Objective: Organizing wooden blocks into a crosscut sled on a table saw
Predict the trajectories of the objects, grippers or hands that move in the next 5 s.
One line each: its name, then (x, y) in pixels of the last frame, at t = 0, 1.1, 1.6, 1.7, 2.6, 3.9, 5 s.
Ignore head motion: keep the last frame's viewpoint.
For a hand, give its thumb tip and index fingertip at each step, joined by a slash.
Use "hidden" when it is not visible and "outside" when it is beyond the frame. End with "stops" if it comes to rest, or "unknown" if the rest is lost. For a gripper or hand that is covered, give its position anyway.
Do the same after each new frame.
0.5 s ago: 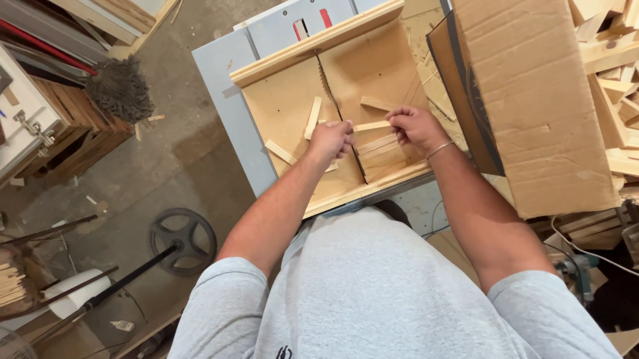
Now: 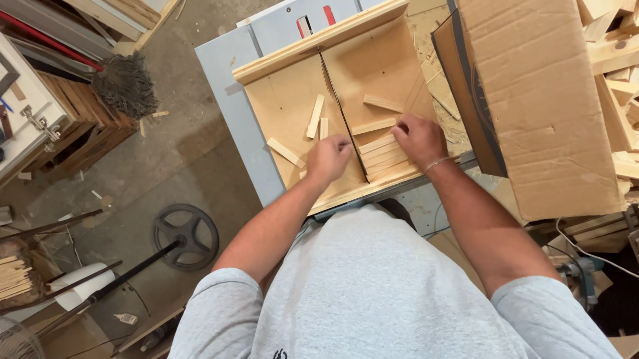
short pine block: (377, 144) (373, 139) (373, 134) (373, 134) (377, 125) stops
short pine block: (380, 151) (380, 151) (380, 151) (380, 151) (375, 147) (380, 135) (373, 144)
short pine block: (382, 158) (382, 158) (382, 158) (382, 158) (382, 158) (382, 158) (383, 143)
right hand: (394, 129)/(397, 128) (390, 140)/(393, 134) (393, 128)/(390, 125) (396, 124)/(392, 122) (393, 138)/(389, 136) (396, 136)/(394, 133) (403, 142)/(409, 140)

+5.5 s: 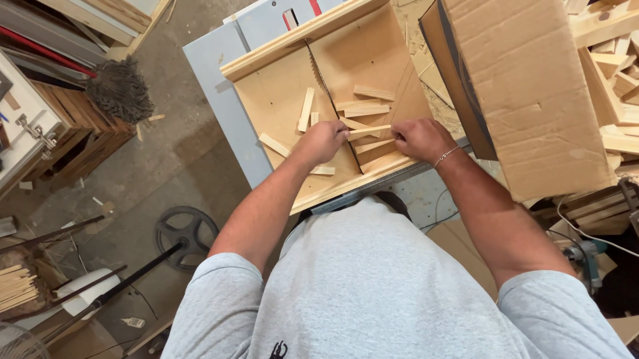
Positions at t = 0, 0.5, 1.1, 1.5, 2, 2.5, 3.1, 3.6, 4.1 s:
short pine block: (373, 92) (373, 92) (373, 92) (364, 91) (361, 121) (365, 119) (365, 119) (365, 119) hidden
short pine block: (357, 104) (357, 104) (357, 104) (348, 105) (362, 127) (365, 126) (359, 131) (359, 131) hidden
short pine block: (366, 111) (366, 111) (366, 111) (353, 111) (367, 134) (373, 131) (360, 138) (360, 138) hidden
short pine block: (369, 131) (375, 144) (367, 132) (362, 147) (362, 147) (362, 147) (362, 147) (362, 147) hidden
short pine block: (306, 109) (306, 109) (306, 109) (306, 109) (306, 109) (306, 109) (306, 109) (302, 106) (317, 131)
left hand: (345, 135)/(346, 135) (352, 149)/(349, 148) (352, 145)/(346, 132) (343, 111)/(337, 91) (334, 125)/(343, 124) (334, 111)/(344, 115) (319, 117)/(326, 118) (296, 128)/(291, 124) (295, 146)/(288, 140)
right hand: (398, 141)/(401, 140) (397, 148)/(400, 146) (394, 137)/(396, 133) (366, 104)/(366, 88) (363, 119)/(356, 116) (407, 109)/(400, 108) (400, 113)/(394, 112) (360, 129)/(356, 127) (333, 125)/(322, 121)

